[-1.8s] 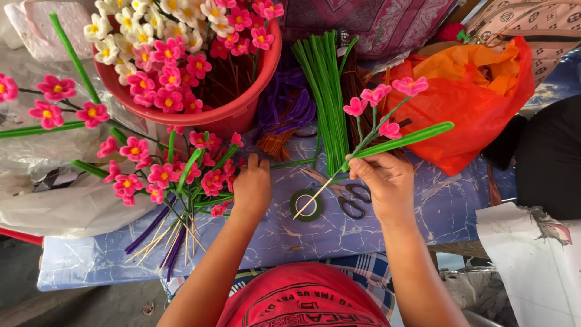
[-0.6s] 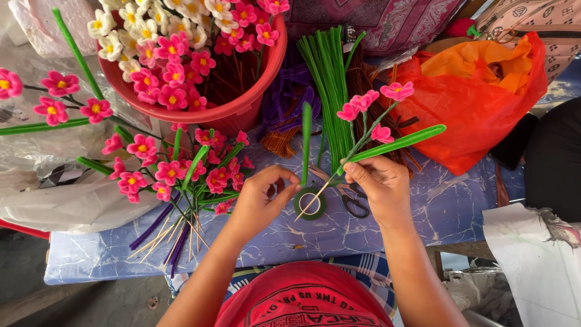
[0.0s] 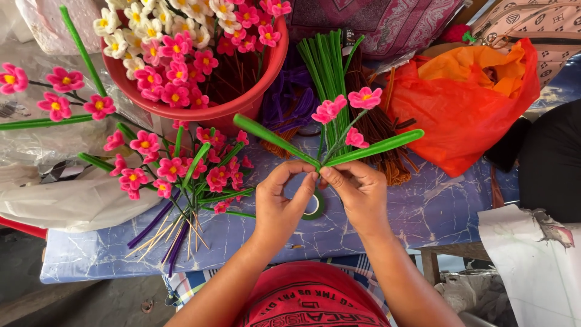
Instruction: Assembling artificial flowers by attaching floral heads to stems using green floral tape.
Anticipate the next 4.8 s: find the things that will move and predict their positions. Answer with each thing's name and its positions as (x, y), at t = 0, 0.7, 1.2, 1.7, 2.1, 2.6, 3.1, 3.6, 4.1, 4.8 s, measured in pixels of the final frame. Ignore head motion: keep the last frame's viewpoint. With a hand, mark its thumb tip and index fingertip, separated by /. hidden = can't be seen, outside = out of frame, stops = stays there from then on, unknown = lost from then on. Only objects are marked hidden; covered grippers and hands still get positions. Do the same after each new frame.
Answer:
green pipe-cleaner leaf: (275, 140) (281, 125) (291, 117) (290, 116) (304, 118) (301, 119) (311, 119) (327, 133) (351, 131) (360, 138)
right hand: (320, 167)/(320, 169) (314, 168)/(313, 171) (317, 163)/(314, 164) (311, 163)/(306, 165) (317, 167)/(312, 168) (318, 167)/(314, 166) (313, 166)/(313, 162) (315, 168)/(312, 169) (319, 171)/(318, 163) (322, 171)/(320, 172)

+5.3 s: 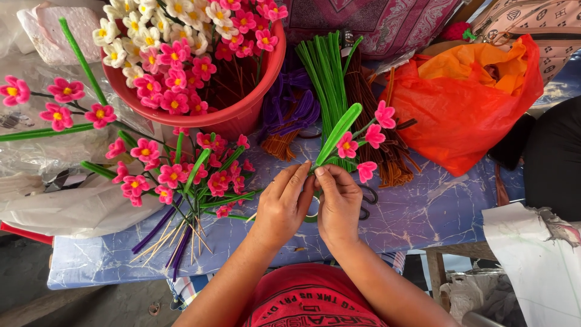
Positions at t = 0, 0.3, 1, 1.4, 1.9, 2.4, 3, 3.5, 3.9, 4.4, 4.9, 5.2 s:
pink flower sprig on a wooden stick: (343, 152) (338, 147) (345, 150) (340, 150) (334, 148) (330, 144) (329, 148) (330, 148) (335, 144) (340, 144) (329, 141) (337, 144)
green pipe-cleaner leaf: (338, 124) (325, 114) (334, 122) (360, 171) (348, 176) (327, 154) (300, 159) (287, 153) (301, 114) (332, 114) (347, 131) (323, 117)
left hand: (312, 175)/(312, 161) (311, 172)/(310, 162) (313, 171)/(314, 160) (311, 173)/(311, 161) (310, 175)/(316, 174) (312, 171)/(313, 169) (313, 174)/(312, 175) (317, 177)/(312, 168) (308, 173)/(312, 179) stops

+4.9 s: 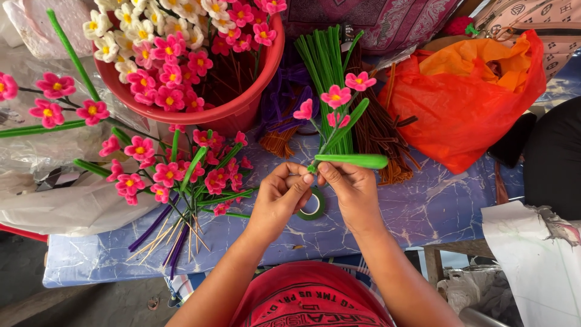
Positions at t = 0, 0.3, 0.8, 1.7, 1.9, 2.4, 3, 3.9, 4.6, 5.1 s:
green pipe-cleaner leaf: (347, 127) (323, 113) (355, 167) (309, 108) (346, 159) (300, 114) (359, 132) (283, 109) (292, 104) (370, 144)
left hand: (309, 176)/(312, 179) (301, 168)/(314, 176) (304, 169)/(313, 180) (310, 172)/(311, 179) (305, 168)/(313, 177) (307, 170)/(310, 177) (306, 172)/(315, 182) (296, 168)/(308, 178) (311, 176)/(312, 174) (303, 166)/(306, 164)
right hand: (322, 164)/(315, 165) (316, 165)/(311, 164) (315, 166)/(308, 167) (317, 167)/(311, 169) (314, 167)/(310, 167) (317, 166)/(311, 168) (320, 165)/(314, 168) (313, 169)/(304, 171) (317, 170)/(312, 165) (314, 170)/(312, 162)

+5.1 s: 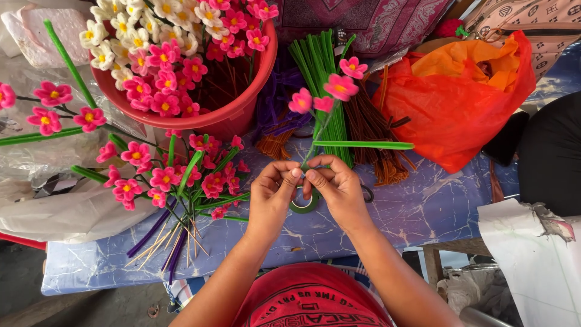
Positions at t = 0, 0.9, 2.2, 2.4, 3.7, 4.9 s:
pink flower sprig on a wooden stick: (320, 132) (320, 128) (309, 120) (314, 114) (346, 136) (357, 130)
green pipe-cleaner leaf: (363, 144) (298, 94) (302, 79) (313, 108) (307, 105) (343, 105)
black-handled scissors: (367, 193) (340, 192) (343, 192) (349, 198) hidden (354, 202)
left hand: (298, 168)/(301, 166) (293, 164)/(294, 169) (286, 155)/(290, 165) (290, 158)/(299, 168) (322, 180)/(317, 214) (320, 176)/(323, 212)
right hand: (309, 172)/(306, 164) (359, 216)/(360, 196) (353, 210)/(361, 199) (356, 211)/(363, 206) (325, 168)/(308, 168) (322, 163)/(310, 168)

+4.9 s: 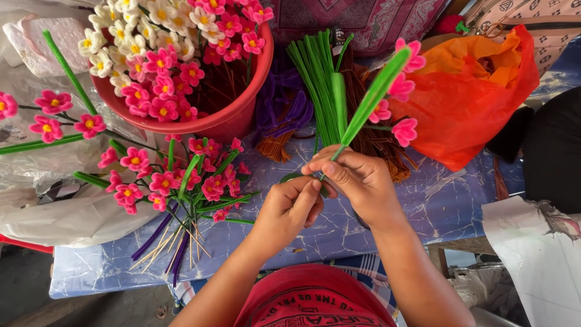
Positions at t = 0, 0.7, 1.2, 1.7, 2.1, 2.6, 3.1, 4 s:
green pipe-cleaner leaf: (340, 107) (331, 88) (336, 89) (315, 88) (325, 86) (353, 106) (388, 108) (360, 112)
left hand: (319, 179)/(322, 215) (307, 179)/(324, 213) (325, 184)/(325, 217) (325, 182)/(325, 198) (318, 191)/(326, 182) (326, 198)/(325, 191) (315, 183)/(319, 181) (318, 186)/(320, 187)
right hand: (320, 166)/(309, 170) (315, 165)/(313, 175) (315, 168)/(317, 183) (319, 158)/(323, 172) (326, 155)/(331, 172) (328, 161)/(329, 177) stops

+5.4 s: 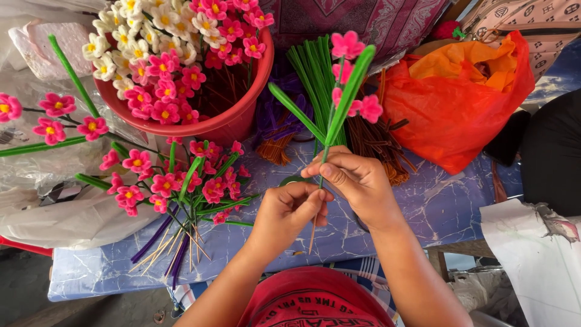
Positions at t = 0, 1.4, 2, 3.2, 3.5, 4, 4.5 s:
pink flower sprig on a wooden stick: (331, 132) (321, 137) (302, 156) (309, 172) (300, 177) (310, 153) (312, 162)
green pipe-cleaner leaf: (297, 113) (269, 140) (250, 152) (256, 155) (253, 155) (260, 152) (272, 191)
left hand: (321, 195)/(326, 202) (303, 174)/(306, 167) (290, 166)/(298, 177) (232, 130)/(257, 128) (233, 124)/(256, 124) (308, 185)/(307, 165) (312, 187)/(306, 175)
right hand: (319, 166)/(308, 173) (308, 170)/(319, 176) (301, 176)/(308, 172) (298, 188)/(298, 178) (291, 204)/(290, 196) (299, 185)/(300, 182) (313, 168)/(308, 162)

